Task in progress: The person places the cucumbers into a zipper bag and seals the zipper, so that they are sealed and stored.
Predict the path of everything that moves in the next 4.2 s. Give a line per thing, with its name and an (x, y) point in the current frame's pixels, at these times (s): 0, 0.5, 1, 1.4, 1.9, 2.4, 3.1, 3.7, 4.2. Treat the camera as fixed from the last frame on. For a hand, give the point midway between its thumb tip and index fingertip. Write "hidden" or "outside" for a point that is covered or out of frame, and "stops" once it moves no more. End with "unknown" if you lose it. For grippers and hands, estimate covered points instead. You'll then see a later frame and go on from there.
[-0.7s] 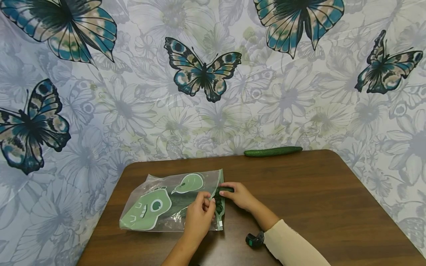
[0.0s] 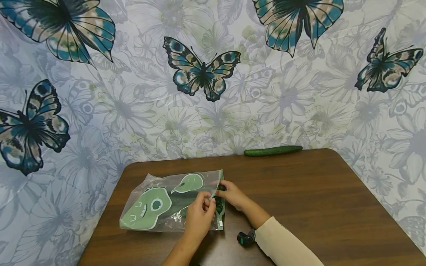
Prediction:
right hand: (207, 188) (210, 188) (207, 192) (207, 192) (212, 184) (221, 177) (238, 164) (254, 153) (261, 149)

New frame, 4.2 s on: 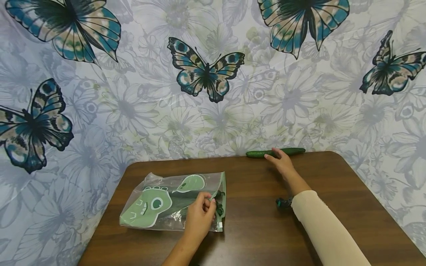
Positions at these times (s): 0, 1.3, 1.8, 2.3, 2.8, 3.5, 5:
green cucumber: (276, 152) (278, 157) (278, 163) (279, 165) (280, 168) (281, 171) (269, 188)
right hand: (263, 150) (278, 154) (283, 160) (288, 163) (290, 165) (291, 173) (281, 192)

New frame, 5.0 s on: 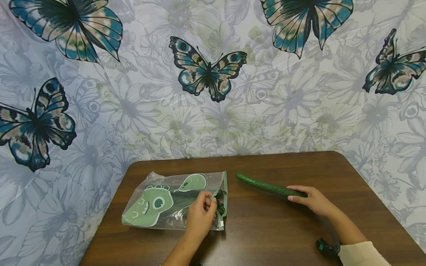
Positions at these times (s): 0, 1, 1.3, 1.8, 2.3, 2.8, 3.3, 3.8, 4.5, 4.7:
green cucumber: (271, 188) (253, 192) (247, 191) (234, 188) (223, 187) (220, 184) (217, 183) (204, 182) (197, 183) (195, 182)
right hand: (282, 192) (263, 193) (256, 192) (244, 189) (232, 186) (233, 180) (232, 181) (222, 179) (221, 180) (219, 181)

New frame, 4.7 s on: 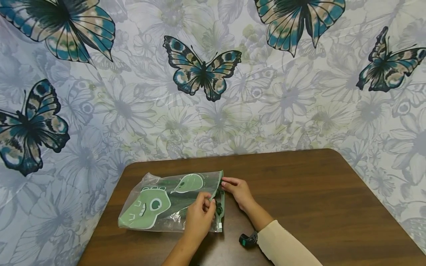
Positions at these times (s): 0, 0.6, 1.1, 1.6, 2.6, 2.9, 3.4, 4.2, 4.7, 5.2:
clear zipper bag with green dinosaur print: (173, 202) (173, 202) (171, 203) (170, 200) (201, 201) (215, 195) (233, 202) (239, 198) (251, 193) (244, 178)
left hand: (209, 199) (208, 200) (203, 200) (197, 193) (184, 165) (175, 158) (195, 160) (190, 180) (191, 172) (195, 146)
right hand: (216, 181) (214, 185) (222, 180) (227, 187) (240, 185) (250, 177) (266, 162) (265, 156) (279, 147) (283, 131)

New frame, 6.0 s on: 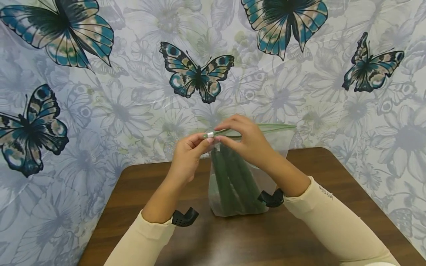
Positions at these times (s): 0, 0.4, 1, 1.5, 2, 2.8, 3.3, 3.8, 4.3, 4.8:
clear zipper bag with green dinosaur print: (242, 172) (242, 172) (241, 172) (241, 173) (241, 173) (239, 174) (238, 175) (237, 174) (237, 173) (232, 155)
left hand: (209, 138) (210, 138) (210, 141) (207, 140) (204, 139) (199, 140) (196, 141) (191, 141) (187, 139) (190, 124)
right hand: (211, 135) (209, 137) (213, 138) (220, 138) (226, 138) (239, 138) (250, 137) (263, 135) (273, 131) (267, 112)

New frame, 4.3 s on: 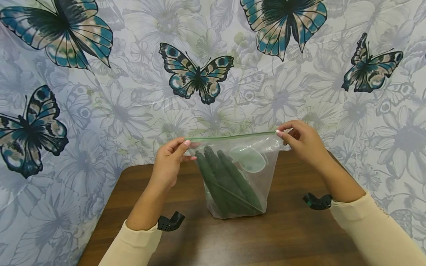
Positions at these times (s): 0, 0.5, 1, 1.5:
clear zipper bag with green dinosaur print: (236, 174) (231, 156) (232, 168) (233, 191)
left hand: (187, 140) (189, 125) (197, 176) (204, 217)
right hand: (272, 132) (267, 113) (268, 165) (269, 205)

